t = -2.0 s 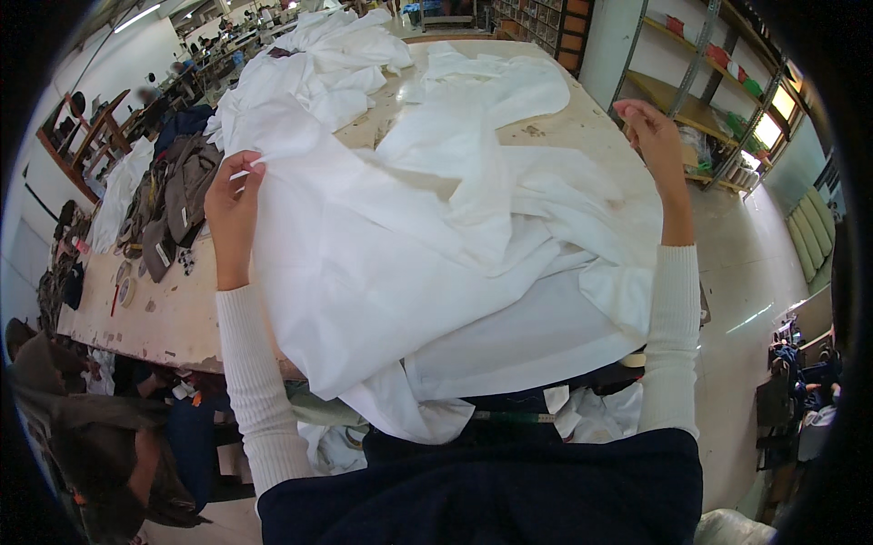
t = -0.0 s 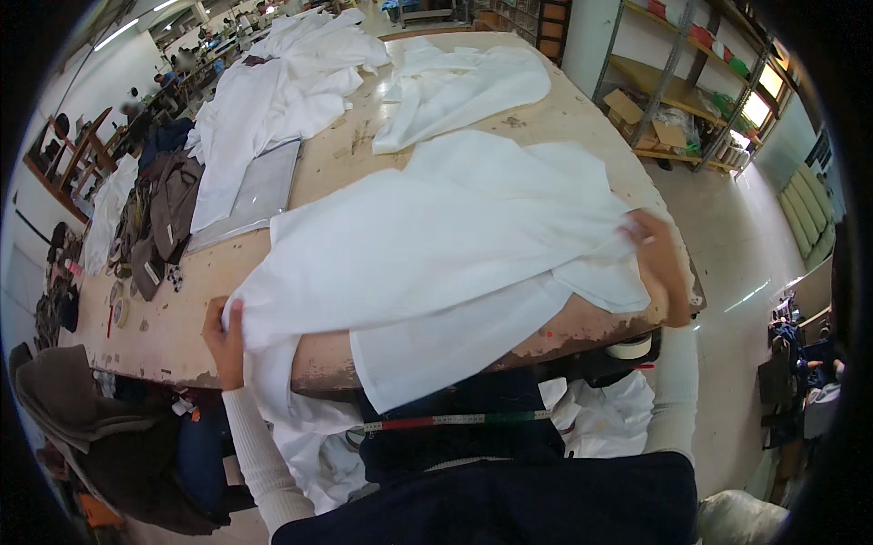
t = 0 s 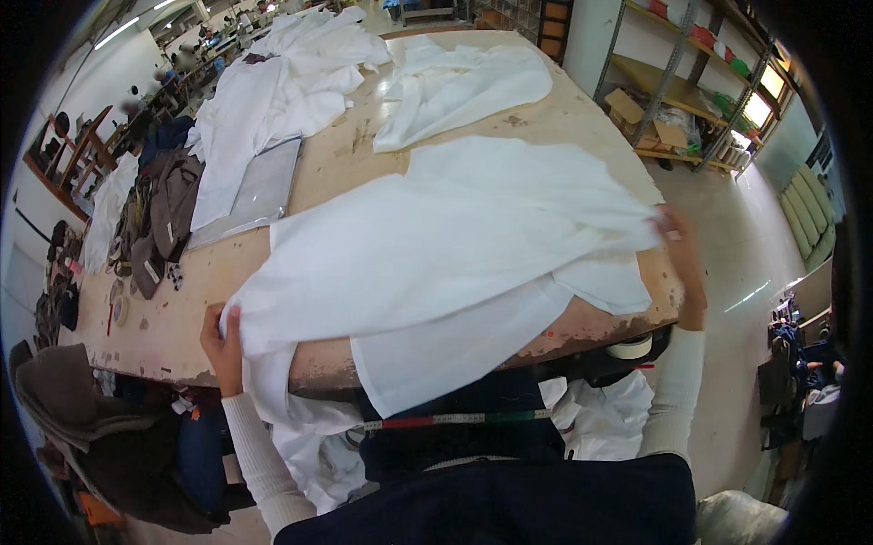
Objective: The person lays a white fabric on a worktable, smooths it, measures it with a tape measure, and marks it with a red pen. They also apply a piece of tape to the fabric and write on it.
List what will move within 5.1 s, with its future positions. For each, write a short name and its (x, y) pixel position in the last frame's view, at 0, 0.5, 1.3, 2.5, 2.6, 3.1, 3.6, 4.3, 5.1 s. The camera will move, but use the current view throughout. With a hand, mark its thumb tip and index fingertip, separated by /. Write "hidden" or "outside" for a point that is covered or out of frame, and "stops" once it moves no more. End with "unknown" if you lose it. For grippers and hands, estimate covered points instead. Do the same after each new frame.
white long-sleeved shirt: (450, 259) (449, 299) (451, 311) (378, 103) (399, 137) (456, 244) (455, 256) (468, 258) (462, 226)
left hand: (238, 308)/(234, 314) (264, 334)/(258, 325) (245, 354)/(246, 352) unknown
right hand: (648, 225)/(646, 215) (593, 213)/(583, 203) (518, 259)/(522, 259) unknown

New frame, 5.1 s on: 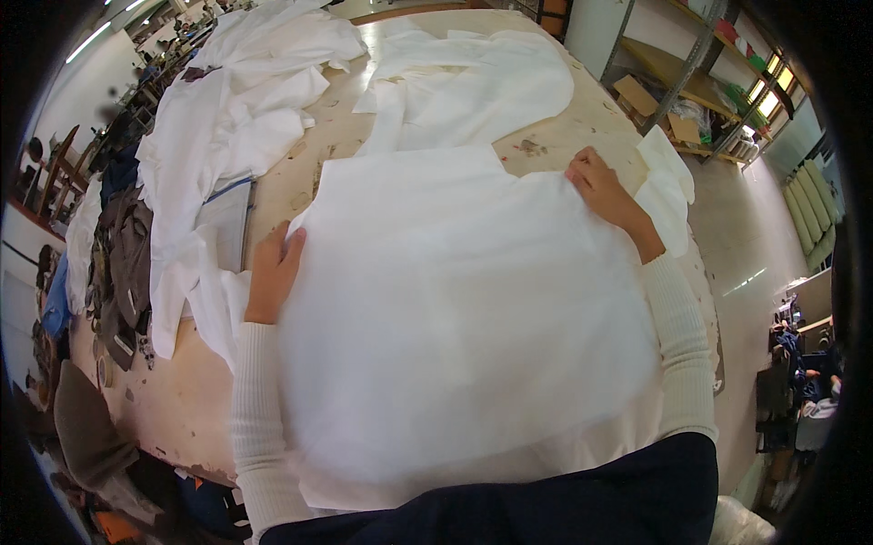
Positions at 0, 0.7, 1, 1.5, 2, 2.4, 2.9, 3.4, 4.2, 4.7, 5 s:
white long-sleeved shirt: (457, 307) (465, 322) (460, 304) (479, 347) (505, 397) (528, 399) (574, 394) (503, 380) (479, 366) (466, 382) (457, 388)
left hand: (303, 233)/(292, 229) (335, 335)/(317, 295) (349, 288)/(327, 247) (315, 430)/(285, 393) unknown
right hand: (570, 174)/(574, 175) (586, 282)/(600, 237) (569, 236)/(573, 194) (680, 374)/(681, 375) (677, 381)/(686, 368) (681, 392)/(687, 391) (685, 411)/(683, 413) (608, 454)/(607, 450) (573, 435)/(583, 421) (586, 411)/(592, 400) (599, 424)/(596, 418)

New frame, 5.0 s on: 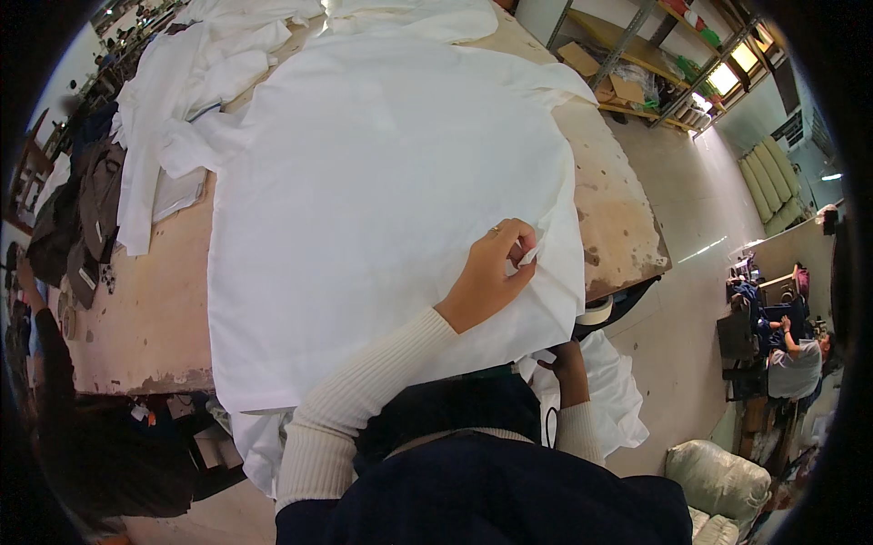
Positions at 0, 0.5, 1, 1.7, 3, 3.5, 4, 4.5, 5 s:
white long-sleeved shirt: (389, 204) (392, 204) (394, 207) (390, 203) (409, 207) (410, 220) (410, 220) (410, 220) (402, 223)
black thread snips: hidden (583, 341) (648, 325) (610, 235) hidden (602, 342) (601, 338) (577, 352) (577, 352)
left hand: (527, 262)/(527, 245) (520, 267)/(526, 244) (535, 283)/(545, 263) (524, 300)/(536, 278) (556, 305)/(562, 287) (403, 348)/(414, 340) (167, 402)/(186, 387) (174, 386)/(182, 370) (274, 323)/(255, 289)
right hand: (552, 330)/(549, 329) (588, 333)/(581, 335) (632, 366)/(634, 355) (579, 256)/(586, 238) (628, 287)/(653, 268) (589, 346)/(596, 335) (589, 340)/(597, 335) (641, 309)/(648, 299) (583, 247)/(589, 217)

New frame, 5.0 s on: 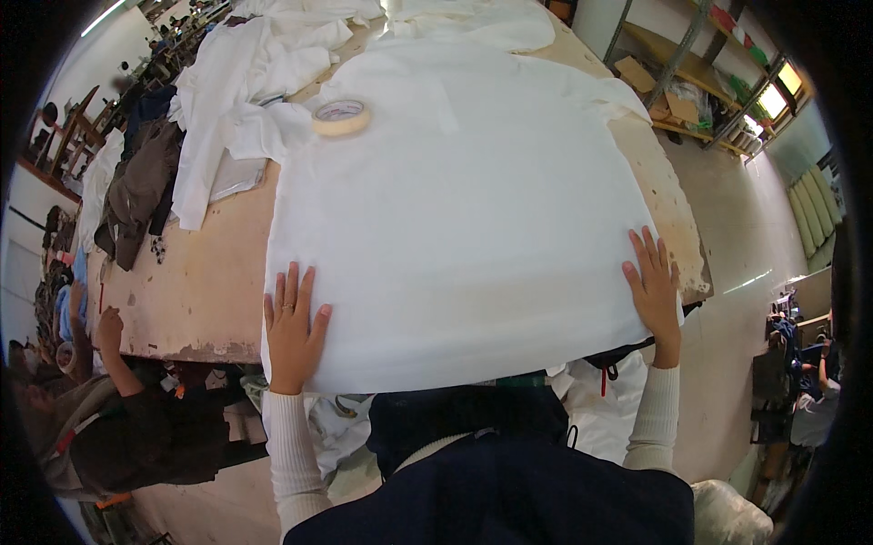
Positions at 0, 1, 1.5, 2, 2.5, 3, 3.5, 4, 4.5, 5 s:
white long-sleeved shirt: (457, 225) (462, 220) (464, 210) (457, 199) (456, 214) (456, 211) (462, 186) stops
roll of masking tape: (341, 119) (187, 265) (194, 287) (194, 287) hidden hidden hidden hidden hidden hidden
left hand: (322, 306)/(308, 272) (203, 276)/(194, 267) (332, 276)/(320, 240) (310, 316)/(298, 282) (264, 318)/(257, 325) (240, 318)/(221, 295) (264, 268)/(256, 240) (260, 276)/(249, 242) (252, 280)/(248, 257) (252, 279)/(245, 254)
right hand: (630, 265)/(638, 236) (681, 334)/(679, 337) (612, 248)/(617, 216) (625, 276)/(628, 244) (669, 252)/(682, 247) (693, 240)/(685, 242) (673, 222)/(665, 214) (675, 224)/(670, 213) (677, 228)/(674, 209) (680, 224)/(690, 202)

